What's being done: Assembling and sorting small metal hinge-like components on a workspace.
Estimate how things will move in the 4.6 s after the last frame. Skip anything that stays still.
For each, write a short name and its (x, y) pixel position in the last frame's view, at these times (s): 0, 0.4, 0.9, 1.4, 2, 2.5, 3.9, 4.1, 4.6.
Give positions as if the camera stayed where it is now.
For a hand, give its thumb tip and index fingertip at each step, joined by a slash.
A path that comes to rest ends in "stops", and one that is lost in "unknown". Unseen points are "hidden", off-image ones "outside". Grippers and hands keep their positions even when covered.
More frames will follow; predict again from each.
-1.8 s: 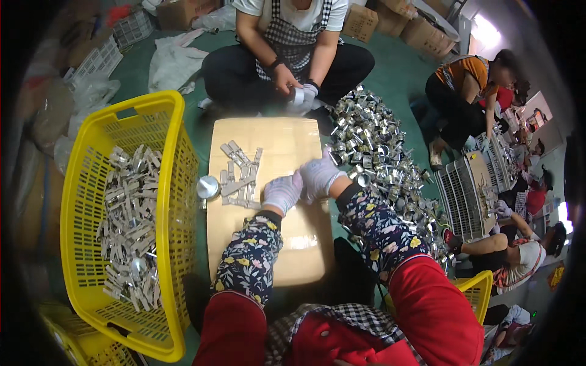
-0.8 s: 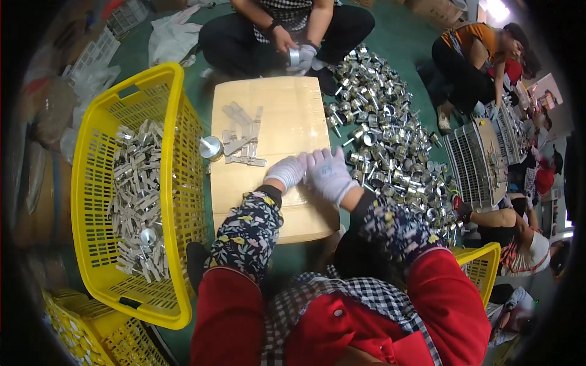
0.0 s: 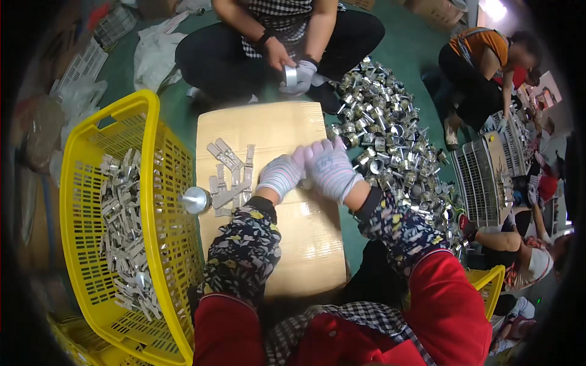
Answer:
metal cup ringed with beige clips: (306, 181) (306, 183) (305, 186) (305, 189) (308, 197) (310, 204) (289, 307) (297, 322) outside
left hand: (303, 149)/(297, 166) (303, 187)/(298, 183) (304, 182)/(301, 190) (303, 168)/(297, 173) (302, 146)/(295, 150) (302, 198)/(296, 195) (273, 339)/(277, 334) (280, 348)/(295, 346) outside
right hand: (308, 181)/(312, 155) (318, 208)/(320, 188) (318, 212)/(321, 183) (317, 191)/(318, 169) (313, 172)/(316, 149) (317, 219)/(317, 198) (358, 337)/(345, 332) (358, 344)/(346, 335) outside/(375, 343)

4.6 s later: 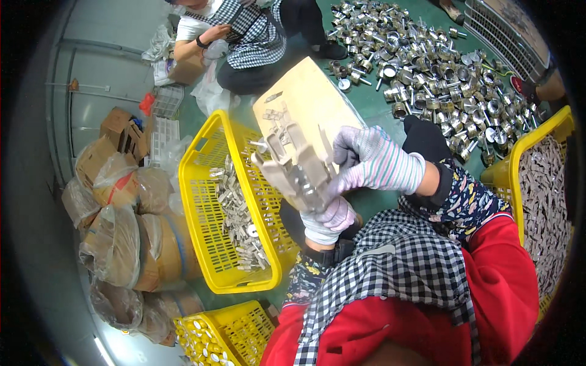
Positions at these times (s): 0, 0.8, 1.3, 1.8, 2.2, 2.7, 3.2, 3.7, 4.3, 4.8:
metal cup ringed with beige clips: (300, 178) (310, 140) (293, 179) (297, 164) (300, 164) (312, 131) (323, 130) (336, 116) (391, 119) (341, 145)
left hand: (301, 198)/(316, 208) (322, 183)/(330, 157) (269, 143)/(268, 103) (299, 202)/(273, 143) (268, 174)/(262, 129) (283, 155)/(333, 150) (300, 160)/(316, 146) (343, 141)/(336, 121) (355, 144)/(361, 122) (339, 169)/(343, 138)
right hand: (336, 187)/(341, 155) (323, 182)/(295, 146) (310, 224)/(294, 151) (315, 206)/(314, 134) (310, 209)/(314, 134) (335, 156)/(319, 95) (324, 174)/(337, 95) (347, 161)/(356, 88) (374, 158)/(380, 116) (341, 187)/(335, 126)

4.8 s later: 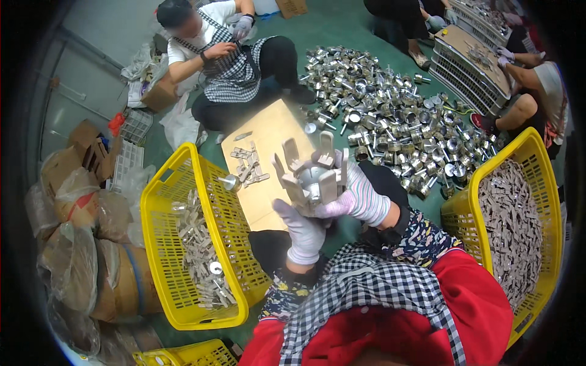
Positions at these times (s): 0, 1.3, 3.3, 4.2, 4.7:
metal cup ringed with beige clips: (312, 179) (321, 194) (299, 189) hidden hidden
left hand: (311, 201)/(312, 173) (268, 197)/(267, 146) (307, 221)/(315, 215) (241, 230)/(252, 218) (250, 149)/(269, 153)
right hand: (314, 217)/(308, 161) (359, 144)/(320, 159) (299, 165)/(277, 178) (350, 177)/(343, 184) (422, 170)/(411, 174)

